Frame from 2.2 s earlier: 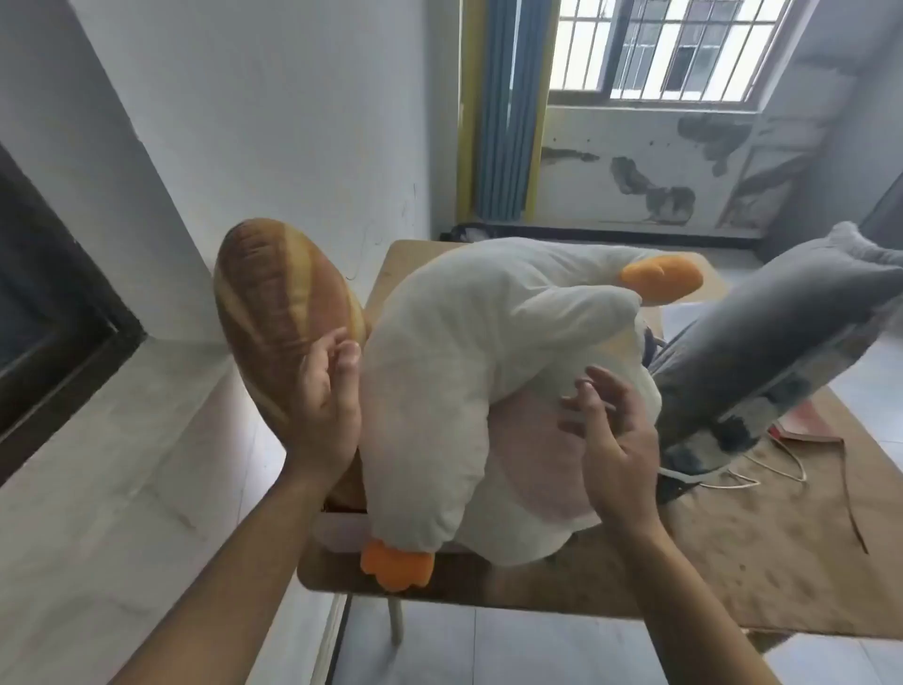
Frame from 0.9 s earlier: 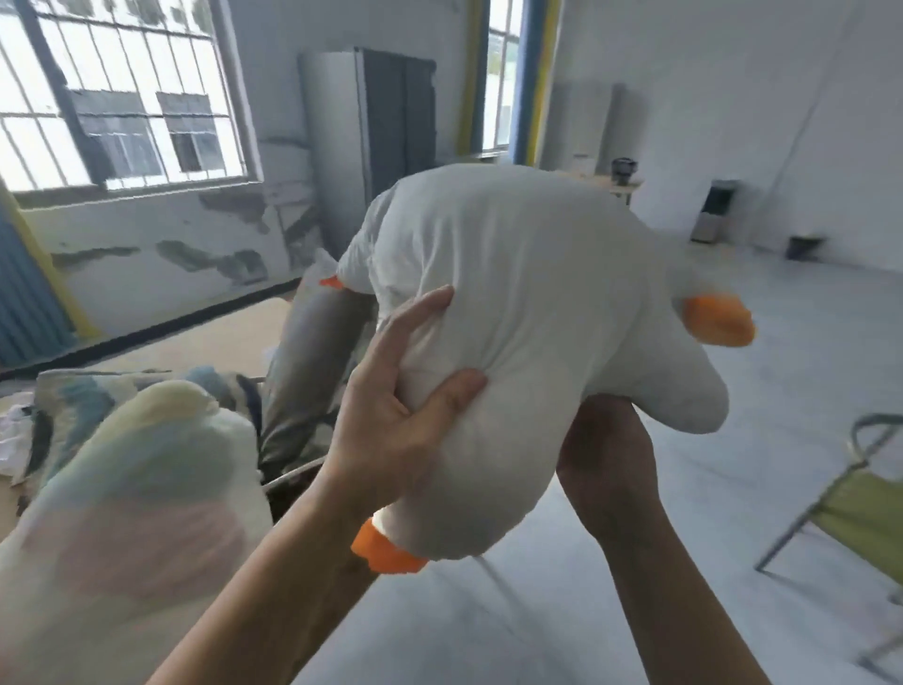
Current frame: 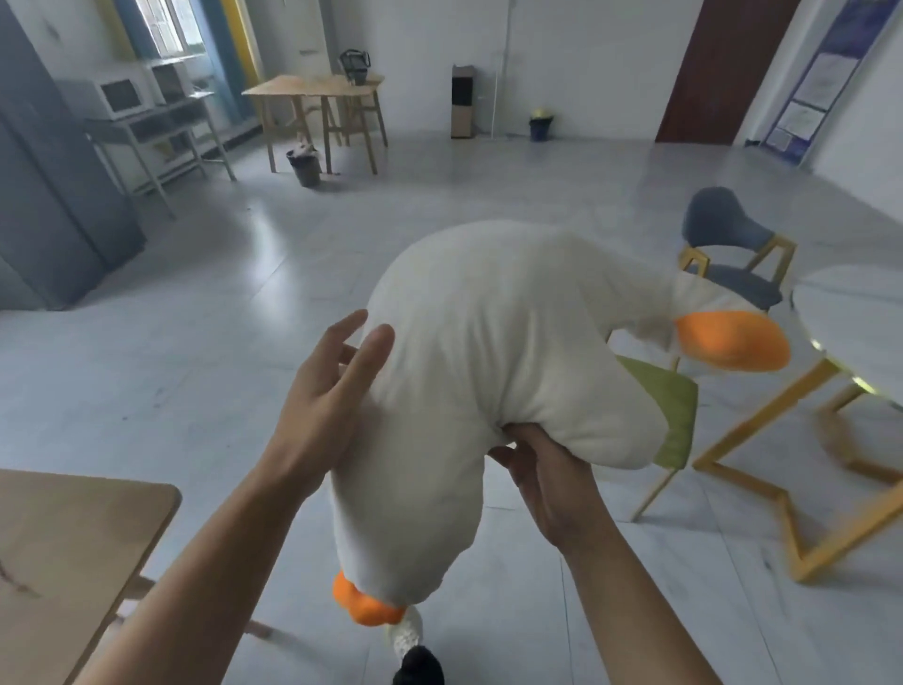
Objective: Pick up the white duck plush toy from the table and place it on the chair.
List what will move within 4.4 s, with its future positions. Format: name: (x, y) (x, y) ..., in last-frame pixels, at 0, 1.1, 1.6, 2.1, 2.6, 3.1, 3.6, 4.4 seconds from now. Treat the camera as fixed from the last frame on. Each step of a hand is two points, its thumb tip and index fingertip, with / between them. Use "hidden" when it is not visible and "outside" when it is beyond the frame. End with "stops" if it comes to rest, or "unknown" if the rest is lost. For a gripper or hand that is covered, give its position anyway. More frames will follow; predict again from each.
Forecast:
white duck plush toy: (480, 360) (590, 123) (653, 117) (753, 131) (762, 161) (723, 239) (731, 223) (724, 241)
left hand: (378, 336)/(378, 300) (566, 117)/(565, 119) (637, 117)/(645, 120) (731, 127)/(738, 125) (750, 162)/(747, 166) (704, 234)/(698, 236) (725, 206)/(728, 206) (711, 242)/(720, 241)
right hand: (494, 425)/(487, 399) (593, 148)/(595, 149) (647, 117)/(664, 135) (736, 142)/(761, 144) (739, 184)/(755, 177) (705, 256)/(713, 248) (732, 235)/(739, 239) (695, 251)/(717, 262)

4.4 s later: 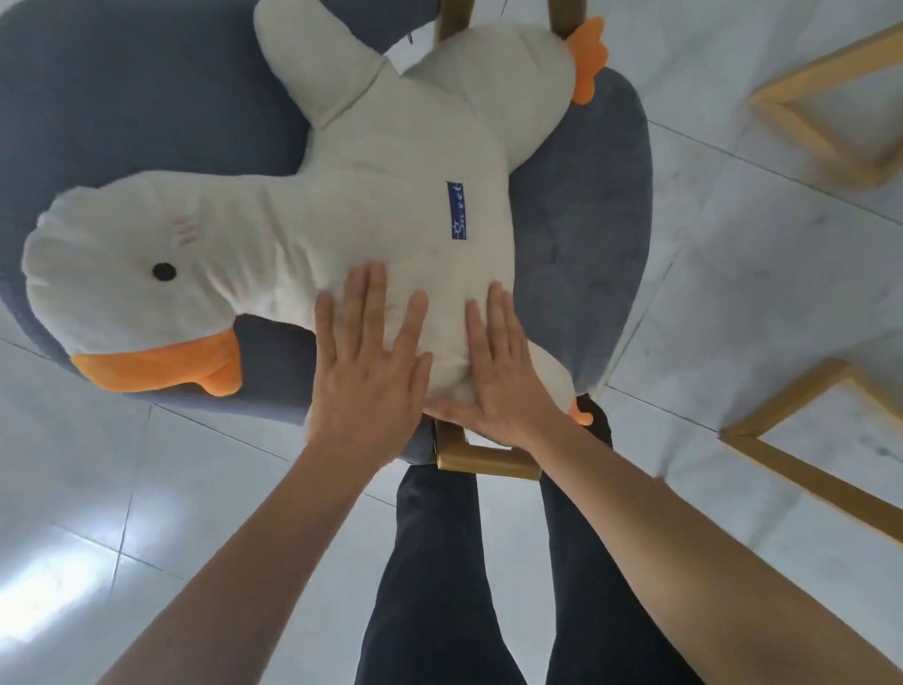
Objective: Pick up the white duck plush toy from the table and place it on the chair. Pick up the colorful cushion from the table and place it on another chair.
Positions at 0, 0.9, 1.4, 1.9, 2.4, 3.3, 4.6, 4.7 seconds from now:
white duck plush toy: (395, 233) (390, 243) (403, 228) (393, 238) (391, 227) (396, 254) hidden hidden
left hand: (417, 344)/(409, 287) (387, 397)/(375, 336) (438, 295)/(420, 231) (396, 214)/(360, 151) (401, 227)/(363, 167) (399, 432)/(381, 385) outside outside
right hand: (425, 397)/(472, 301) (500, 411)/(524, 319) (518, 317)/(525, 303) (418, 136)/(415, 73) (405, 104)/(392, 41) (484, 395)/(502, 321) outside outside

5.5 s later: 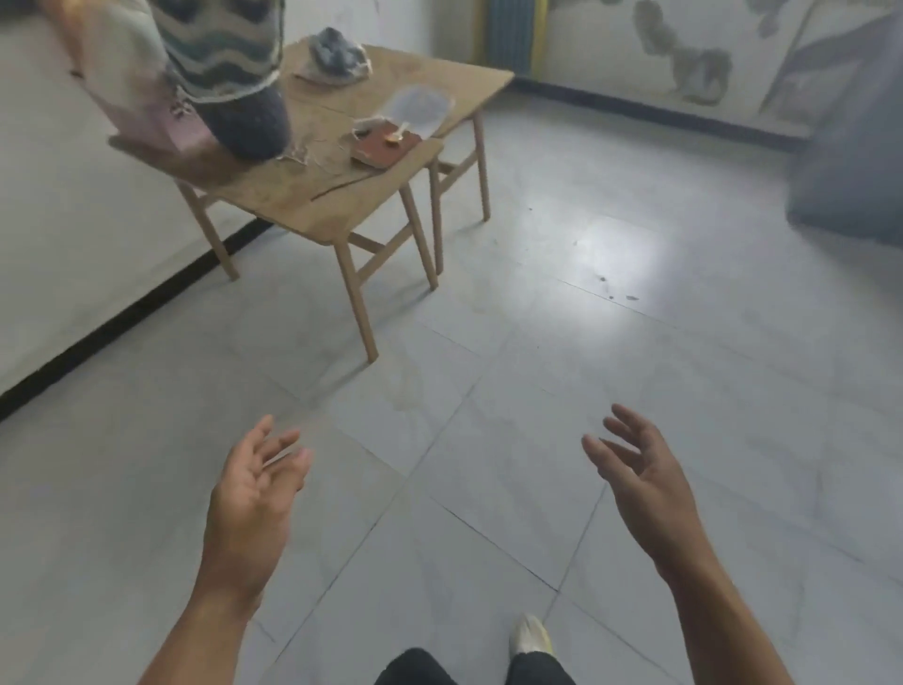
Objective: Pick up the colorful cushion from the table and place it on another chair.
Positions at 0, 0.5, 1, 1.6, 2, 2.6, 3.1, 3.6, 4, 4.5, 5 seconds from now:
pastel multicolored cushion: (120, 49) (120, 49) (120, 49) (120, 49) (120, 49) (124, 36) outside outside outside outside outside
left hand: (299, 447)/(270, 409) (121, 320)/(91, 311) (85, 187)/(66, 180) (29, 94)/(15, 88) (24, 49)/(20, 41) (85, 20)/(107, 32) outside outside outside outside outside
right hand: (588, 438)/(612, 401) (321, 221)/(338, 199) (223, 140)/(243, 132) (135, 71)/(151, 62) (110, 48)/(135, 39) (88, 4)/(146, 10) outside outside outside outside outside

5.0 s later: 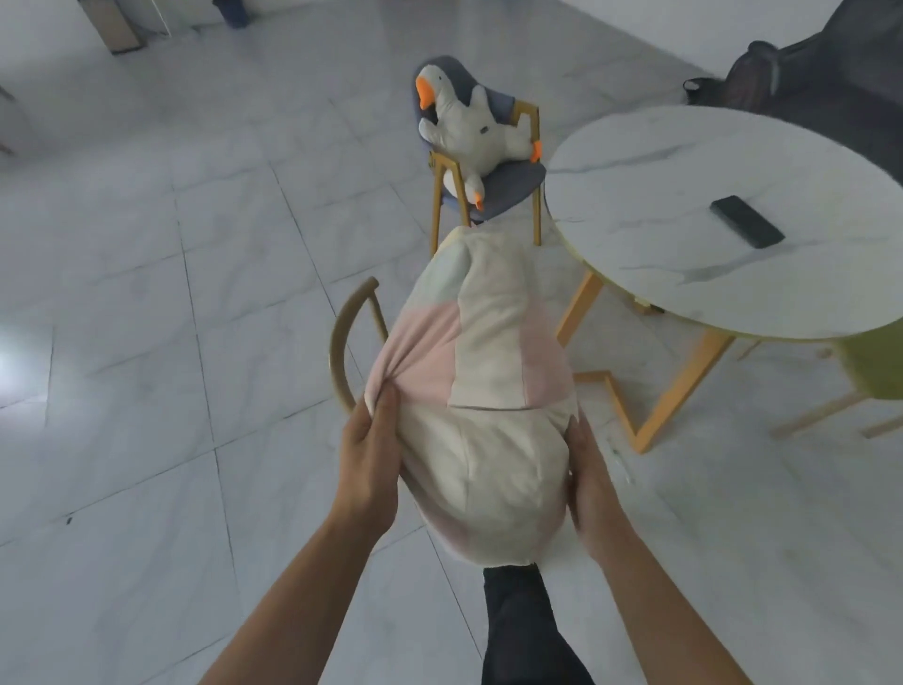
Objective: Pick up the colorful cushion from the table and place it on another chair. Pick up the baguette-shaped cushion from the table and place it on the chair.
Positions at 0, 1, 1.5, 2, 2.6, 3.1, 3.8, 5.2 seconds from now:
pastel multicolored cushion: (477, 395) (402, 355) (396, 344) (392, 352) (388, 357) (389, 361) (392, 344) (383, 298)
left hand: (393, 381)/(417, 372) (389, 342)/(366, 341) (392, 333)/(384, 314) (397, 344)/(398, 331) (426, 351)/(430, 339) (439, 327)/(444, 321) (411, 351)/(410, 336) (224, 433)/(168, 439)
right hand: (562, 414)/(554, 387) (439, 361)/(457, 367) (420, 366)/(430, 369) (402, 368)/(423, 363) (418, 382)/(434, 383) (432, 353)/(450, 359) (415, 374)/(438, 383) (443, 274)/(433, 259)

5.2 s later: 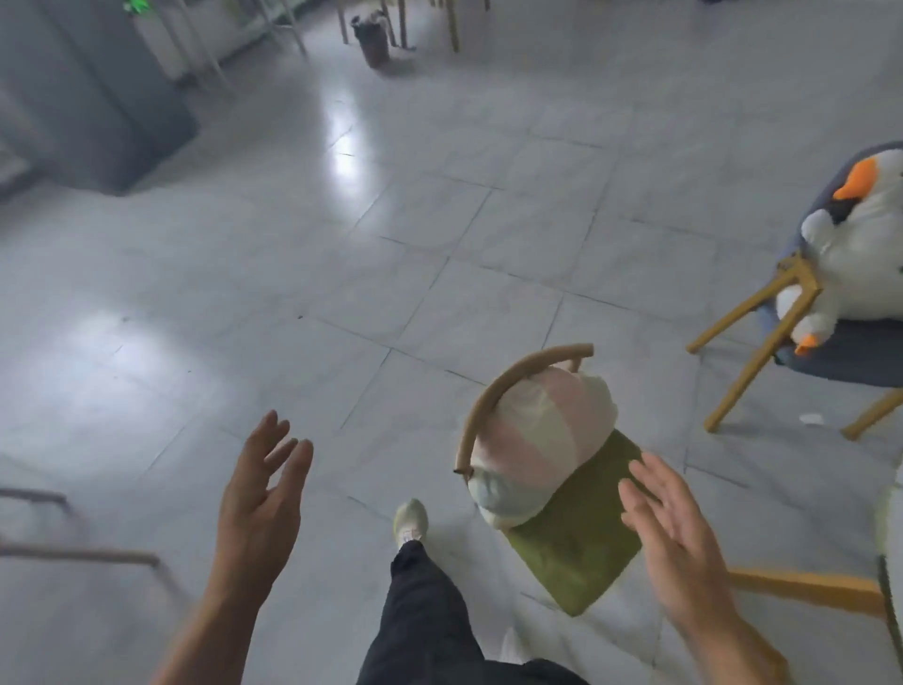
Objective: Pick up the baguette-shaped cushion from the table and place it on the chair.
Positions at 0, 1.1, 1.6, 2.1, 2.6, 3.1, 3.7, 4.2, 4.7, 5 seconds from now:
right hand: (623, 485)/(635, 446) outside outside outside unknown

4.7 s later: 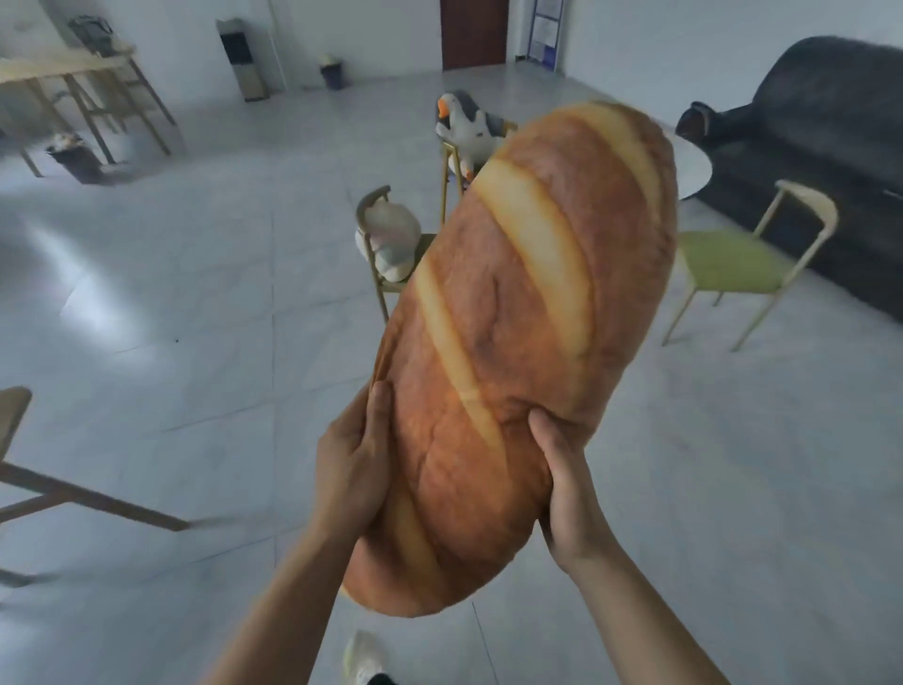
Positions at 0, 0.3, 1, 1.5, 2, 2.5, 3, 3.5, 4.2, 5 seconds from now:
baguette-shaped cushion: (501, 346) (595, 244) (837, 143) (843, 106) (807, 150) (773, 214) (767, 220) (764, 213) (755, 224) (764, 220)
left hand: (378, 382)/(402, 376) (499, 261)/(515, 268) (764, 152)/(763, 170) (807, 105)/(782, 120) (791, 140)/(773, 165) (764, 211)/(750, 225) (754, 217)/(736, 233) (779, 234)/(731, 238) (770, 241)/(725, 244) (737, 217)/(729, 223)
right hand: (524, 417)/(515, 382) (616, 272)/(620, 272) (853, 159)/(854, 180) (861, 117)/(869, 123) (825, 143)/(826, 159) (789, 218)/(800, 225) (792, 224)/(794, 229) (758, 204)/(765, 196) (710, 210)/(708, 210) (756, 223)/(760, 217)

